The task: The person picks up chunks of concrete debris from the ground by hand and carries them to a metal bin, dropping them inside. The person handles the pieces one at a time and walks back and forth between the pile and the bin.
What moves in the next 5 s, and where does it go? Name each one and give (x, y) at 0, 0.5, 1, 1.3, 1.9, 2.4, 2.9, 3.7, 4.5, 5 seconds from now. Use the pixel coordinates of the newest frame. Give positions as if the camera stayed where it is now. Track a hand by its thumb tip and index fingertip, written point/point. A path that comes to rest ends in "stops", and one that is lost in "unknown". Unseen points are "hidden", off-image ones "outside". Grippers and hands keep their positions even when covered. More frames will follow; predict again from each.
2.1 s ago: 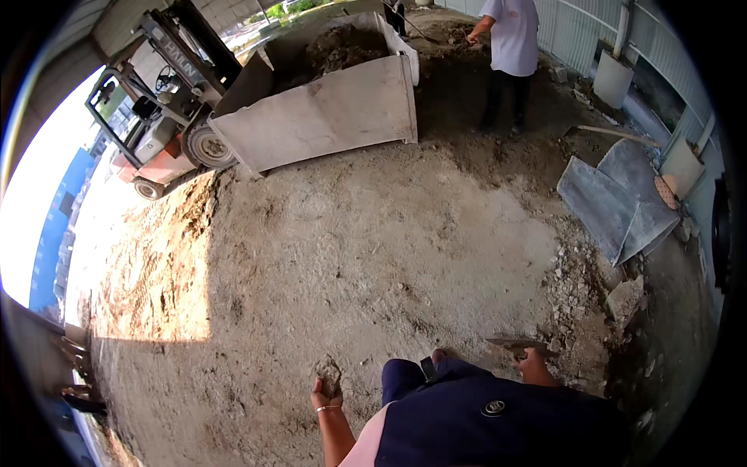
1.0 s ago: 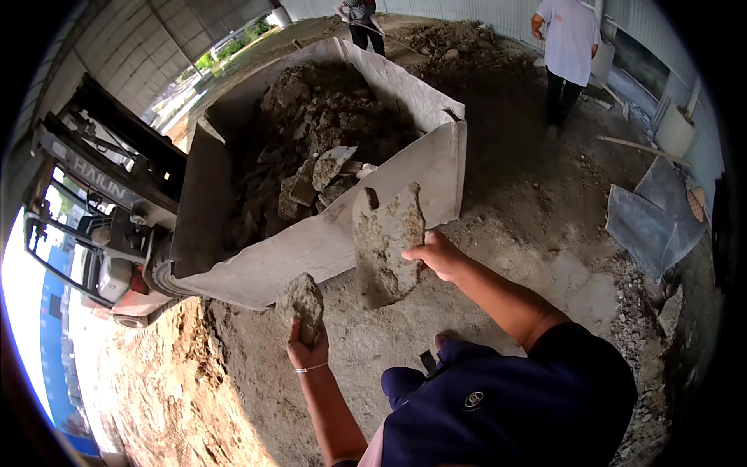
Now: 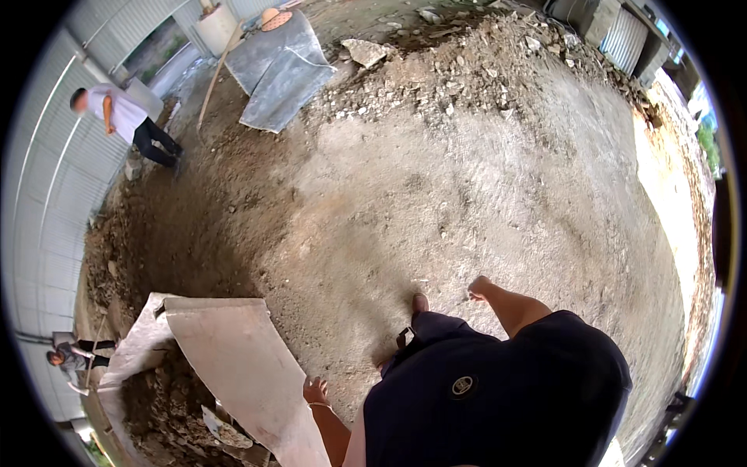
left hand: (318, 377)/(312, 374) (330, 298)/(338, 298) (359, 158)/(350, 159) (398, 113)/(388, 113) (423, 99)/(414, 103) (449, 69)/(442, 72) (481, 58)/(479, 59) (515, 50)/(513, 52) (545, 30)/(543, 32) (550, 29)/(549, 32)
right hand: (470, 289)/(471, 292) (480, 231)/(478, 231) (509, 197)/(507, 199) (512, 204)/(510, 205) (531, 84)/(530, 86) (554, 108)/(553, 111) (566, 115)/(565, 117) (585, 59)/(583, 61) (603, 70)/(602, 72) (573, 36)/(572, 38)

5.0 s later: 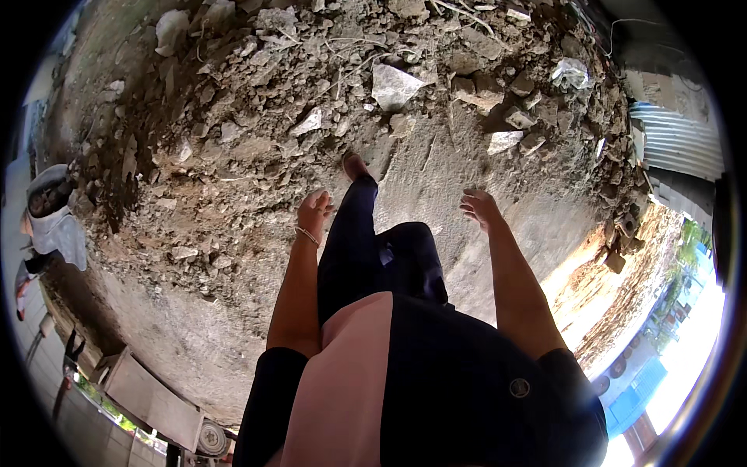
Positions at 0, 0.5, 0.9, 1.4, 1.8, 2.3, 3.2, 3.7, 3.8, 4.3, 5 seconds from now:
flat triangular concrete slab: (394, 86) (394, 86) (394, 87) (387, 118) (387, 130) (387, 142) (386, 132) (389, 130) (389, 133) (330, 256) (433, 338)
oblong concrete block: (411, 55) (411, 55) (411, 55) (411, 55) (411, 55) (411, 55) (413, 71) (409, 72) (416, 73) (511, 135) (384, 189)
left hand: (326, 194)/(327, 191) (403, 160)/(402, 163) (398, 116)/(398, 126) (382, 115)/(378, 118) (387, 134)/(375, 132) (387, 145)/(375, 143) (391, 134)/(383, 134) (395, 132)/(384, 131) (395, 134)/(385, 134) (341, 264)/(335, 267) (432, 348)/(429, 344)
right hand: (467, 194)/(465, 190) (416, 88)/(415, 78) (397, 84)/(398, 78) (418, 73)/(427, 86) (440, 69)/(450, 69) (444, 71)/(449, 77) (431, 112)/(433, 102) (433, 114)/(435, 103) (447, 115)/(449, 109) (520, 147)/(527, 140) (384, 163)/(389, 155)

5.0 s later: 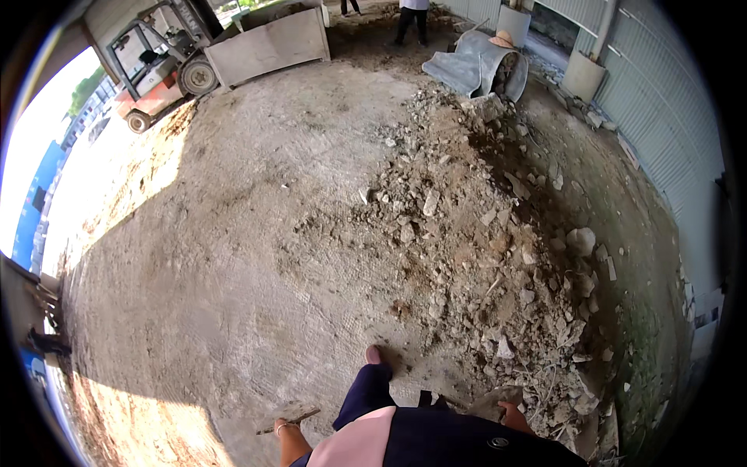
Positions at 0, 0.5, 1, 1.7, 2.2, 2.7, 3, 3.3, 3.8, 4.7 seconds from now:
flat triangular concrete slab: (289, 421) (259, 344) (248, 284) (221, 150) (226, 119) (238, 83) (238, 70) (231, 39) hidden hidden
oblong concrete block: (496, 403) (432, 287) (370, 183) (332, 111) (316, 83) (292, 63) (282, 55) (265, 32) hidden hidden
left hand: (278, 419)/(281, 415) (252, 348)/(255, 345) (234, 273)/(237, 274) (216, 154)/(218, 155) (222, 120)/(223, 121) (233, 83)/(233, 84) (234, 70)/(234, 71) (228, 42)/(228, 43) (237, 31)/(238, 33) (282, 56)/(286, 57)
right hand: (499, 402)/(499, 404) (452, 290)/(443, 296) (386, 178)/(381, 190) (340, 107)/(336, 115) (320, 78)/(318, 83) (292, 58)/(295, 62) (279, 51)/(283, 53) (264, 27)/(266, 29) (248, 27)/(252, 29) (250, 90)/(250, 90)

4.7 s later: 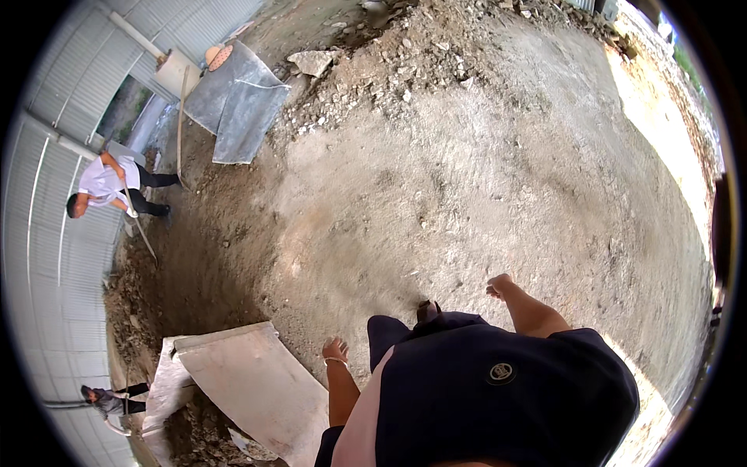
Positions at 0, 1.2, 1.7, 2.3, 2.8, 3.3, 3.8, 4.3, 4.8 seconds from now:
left hand: (335, 339)/(329, 337) (325, 158)/(320, 159) (311, 164)/(313, 171) (298, 97)/(295, 104) (315, 123)/(315, 134) (283, 63)/(280, 64) (324, 53)/(319, 63) stops
right hand: (488, 281)/(488, 283) (480, 172)/(480, 174) (411, 55)/(412, 58) (407, 57)/(409, 61) (367, 41)/(370, 44) (325, 32)/(327, 36) (306, 51)/(311, 49) (301, 56)/(304, 55) (300, 55)/(301, 53)

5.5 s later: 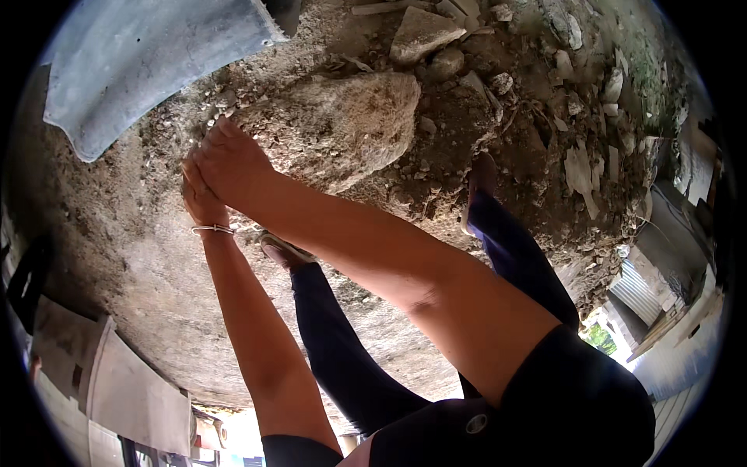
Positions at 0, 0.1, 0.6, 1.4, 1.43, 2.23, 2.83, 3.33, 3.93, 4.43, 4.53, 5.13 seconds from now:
large whitish-brown concrete boulder: (321, 131) (314, 124) (233, 142) (233, 142) (233, 142) (233, 142) (233, 142) (233, 142) (252, 137) (249, 138) (253, 136) (247, 158)
left hand: (186, 167)/(192, 151) (181, 187)/(194, 170) (236, 284)/(240, 273) (191, 384)/(196, 373) (192, 384)/(198, 373) (158, 374)/(160, 357) (150, 287)/(165, 274) (195, 234)/(211, 236) (217, 207)/(227, 211) (217, 204)/(229, 205) (219, 202)/(236, 203) (212, 219)/(224, 223)
right hand: (211, 168)/(213, 155) (205, 190)/(204, 179) (455, 202)/(459, 180) (466, 339)/(472, 318) (466, 335)/(471, 314) (440, 220)/(437, 202) (294, 118)/(316, 122) (287, 54)/(298, 66) (287, 58)/(295, 71) (287, 52)/(294, 63) (287, 51)/(294, 62) (278, 73)/(284, 80)

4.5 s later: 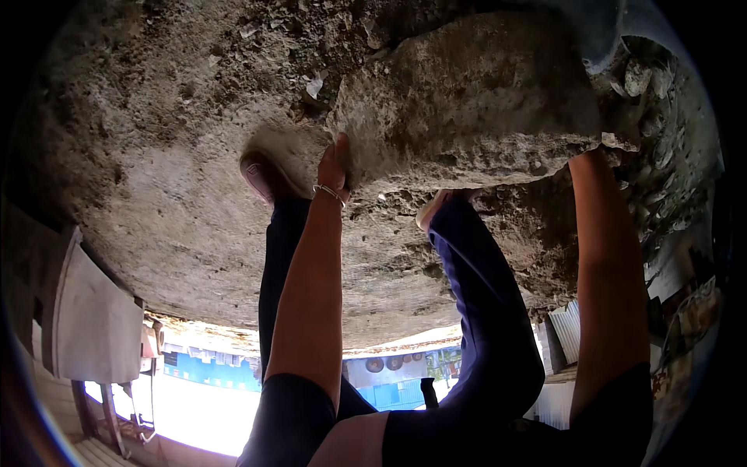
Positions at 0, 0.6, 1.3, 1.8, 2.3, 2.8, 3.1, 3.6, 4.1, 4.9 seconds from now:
large whitish-brown concrete boulder: (465, 103) (445, 124) (415, 119) (418, 238) (393, 377) (285, 355) (191, 342) (166, 322) (129, 316) (44, 321)
left hand: (339, 138)/(348, 141) (305, 151)/(313, 157) (290, 155)/(304, 158) (285, 250)/(286, 248) (253, 422)/(249, 407) (240, 422)/(247, 410) (232, 418)/(237, 410) (218, 400)/(219, 396) (170, 393)/(166, 384) (129, 401)/(134, 404)
right hand: (575, 75)/(554, 72) (567, 95)/(545, 87) (530, 87)/(512, 84) (515, 237)/(503, 230) (463, 315)/(455, 301) (170, 452)/(181, 412) (110, 392)/(117, 377) (137, 370)/(142, 364) (113, 361)/(116, 353) unknown

